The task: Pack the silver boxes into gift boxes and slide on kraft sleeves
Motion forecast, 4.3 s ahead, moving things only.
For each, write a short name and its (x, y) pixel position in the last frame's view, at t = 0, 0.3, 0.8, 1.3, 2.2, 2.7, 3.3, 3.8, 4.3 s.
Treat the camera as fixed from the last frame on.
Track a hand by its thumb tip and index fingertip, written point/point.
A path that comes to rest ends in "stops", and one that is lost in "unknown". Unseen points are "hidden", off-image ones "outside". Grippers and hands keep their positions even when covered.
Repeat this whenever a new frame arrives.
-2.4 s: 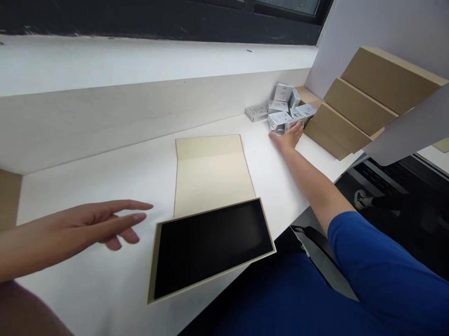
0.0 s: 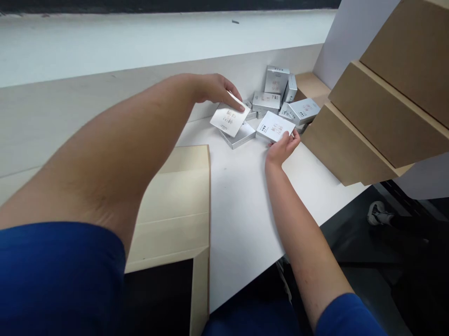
small silver box: (276, 129) (274, 128) (275, 128) (275, 129) (267, 134) (265, 134) (264, 134) (264, 133) (267, 133)
small silver box: hidden (241, 123) (235, 110) (111, 309) outside (74, 313) stops
small silver box: (239, 136) (241, 137) (237, 130) (113, 326) hidden hidden hidden hidden hidden
small silver box: (249, 111) (249, 111) (249, 111) (249, 111) (249, 111) (249, 111) (247, 109) (250, 110) (239, 121)
right hand: (288, 133)/(295, 127) (285, 131)/(291, 126) (287, 130)/(291, 126) (288, 129)/(290, 127) (280, 127)/(283, 126) (281, 128)/(283, 128) (279, 129)/(280, 130) (279, 129)/(281, 130) (283, 130)/(284, 129)

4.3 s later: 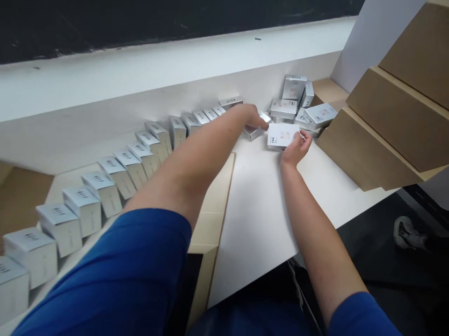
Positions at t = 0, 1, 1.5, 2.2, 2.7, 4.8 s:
kraft gift box with black lining: (202, 257) (202, 257) (202, 257) (202, 257) (202, 257) (210, 246)
small silver box: (283, 136) (197, 285) outside (134, 303) (140, 326) outside
small silver box: (257, 126) (69, 331) outside (140, 305) (124, 324) hidden

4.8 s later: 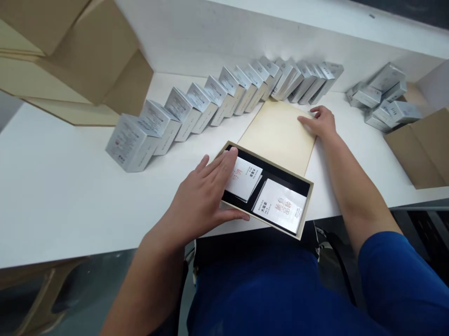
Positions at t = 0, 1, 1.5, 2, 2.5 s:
kraft gift box with black lining: (267, 185) (267, 158) (267, 160) (192, 237) outside
right hand: (300, 119)/(311, 112) (337, 225)/(335, 151) (305, 196)/(300, 135) (264, 232)/(229, 173) (182, 231)/(155, 202)

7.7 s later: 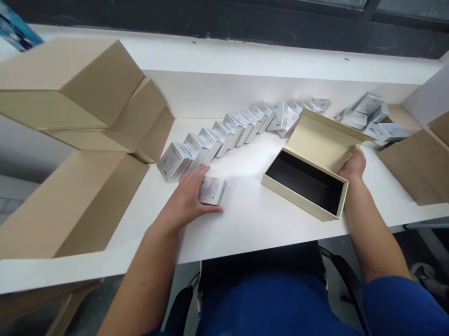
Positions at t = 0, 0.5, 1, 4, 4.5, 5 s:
small silver box: (212, 191) (212, 191) (212, 191) (221, 193) (242, 134) (318, 195)
small silver box: (174, 162) (178, 160) (154, 150) (217, 185) (209, 142) (317, 187)
left hand: (222, 207)/(208, 168) (192, 172)/(162, 155) (165, 151)/(161, 149) (209, 207)/(210, 182) (231, 192)/(209, 138) (295, 195)/(309, 178)

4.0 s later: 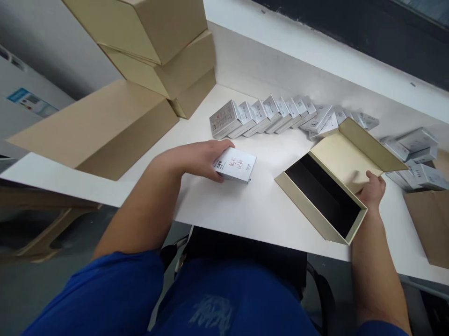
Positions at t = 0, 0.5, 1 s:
small silver box: (236, 173) (298, 118) (332, 212)
small silver box: (235, 163) (263, 114) (334, 204)
left hand: (222, 181)/(230, 158) (263, 173)/(261, 110) (309, 203)/(329, 192)

